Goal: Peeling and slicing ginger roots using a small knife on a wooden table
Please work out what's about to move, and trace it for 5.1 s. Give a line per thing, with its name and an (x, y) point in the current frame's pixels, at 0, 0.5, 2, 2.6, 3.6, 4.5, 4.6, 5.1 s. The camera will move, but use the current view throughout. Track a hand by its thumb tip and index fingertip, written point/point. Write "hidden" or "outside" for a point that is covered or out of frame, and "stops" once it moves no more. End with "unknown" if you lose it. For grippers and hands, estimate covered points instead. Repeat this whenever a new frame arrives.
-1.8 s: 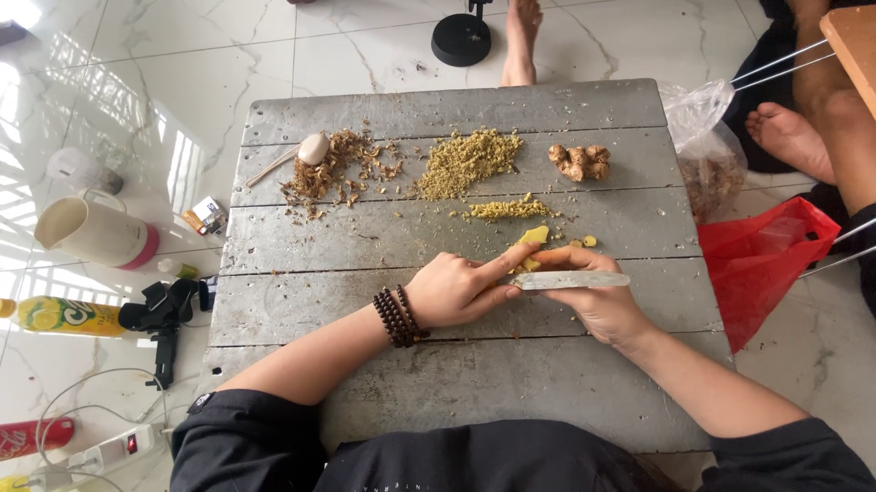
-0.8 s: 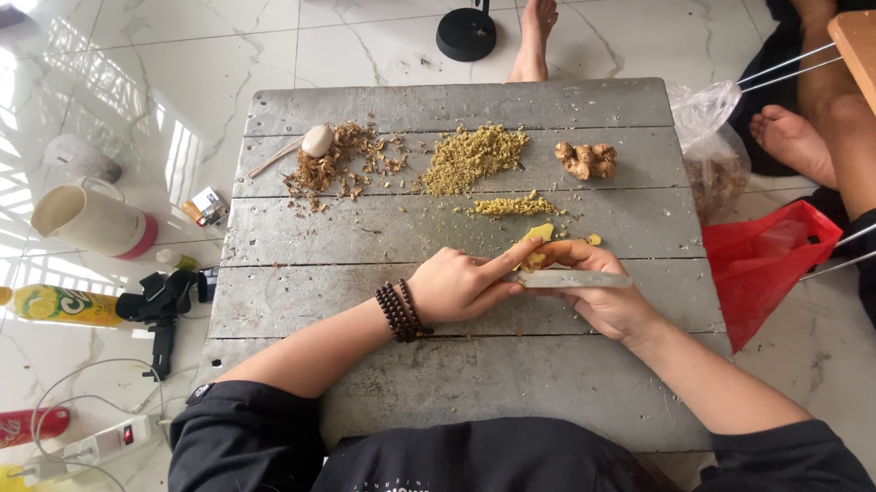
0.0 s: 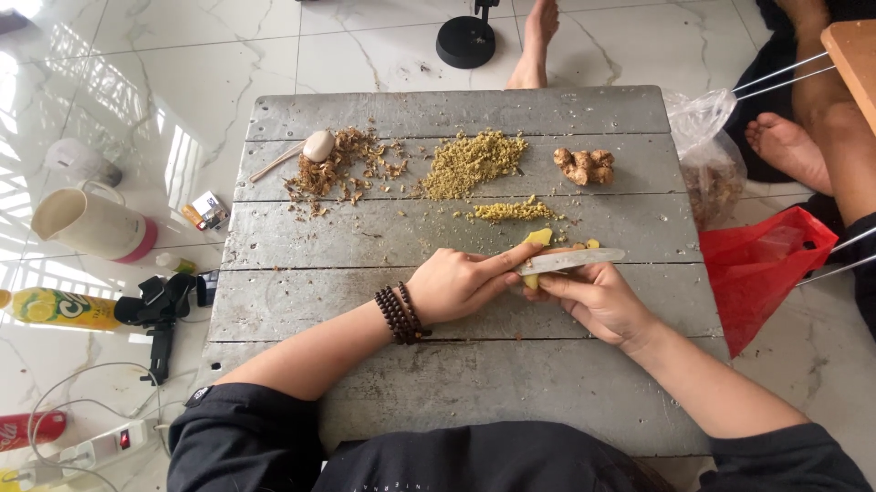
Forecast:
small knife with yellow handle: (552, 261) (553, 291) (556, 281) (552, 275) (400, 150) (546, 242) (534, 225) (536, 223)
small partly peeled ginger piece: (531, 282) (531, 270) (534, 263) (531, 268) (542, 265) (561, 251) (563, 249) (578, 253)
left hand: (509, 281)/(535, 243) (512, 299)/(533, 243) (514, 295)/(535, 239) (513, 286)/(541, 244) (429, 172)/(436, 173) (505, 268)/(513, 215) (502, 254)/(510, 212) (501, 250)/(509, 233)
right hand: (547, 285)/(538, 259) (552, 278)/(542, 258) (547, 294)/(541, 258) (538, 296)/(538, 262) (550, 271)/(544, 247) (555, 260)/(552, 235) stops

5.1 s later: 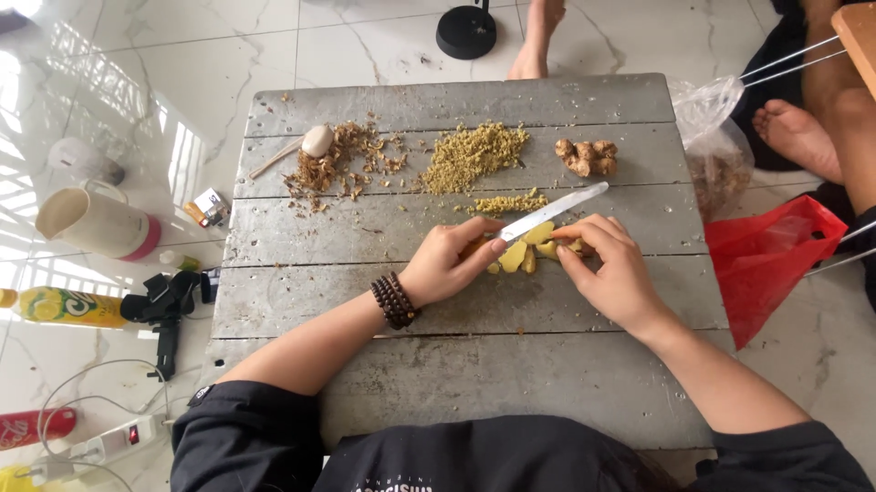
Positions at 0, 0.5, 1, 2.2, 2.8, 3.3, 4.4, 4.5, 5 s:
small knife with yellow handle: (535, 217) (538, 229) (542, 230) (537, 233) (555, 283) (557, 287) (558, 298) stops
small partly peeled ginger piece: (578, 247) hidden hidden hidden (531, 268) (532, 267) (530, 272) stops
left hand: (499, 245)/(507, 228) (501, 252)/(508, 241) (502, 257)/(507, 244) (501, 260)/(508, 233) (512, 292)/(536, 248) (511, 294)/(535, 248) (509, 300)/(534, 251) stops
right hand: (558, 249)/(551, 236) (559, 237)/(547, 232) (551, 234)/(550, 235) (563, 254)/(562, 247) (556, 272)/(545, 257) (551, 270)/(543, 255) (548, 275)/(547, 260) stops

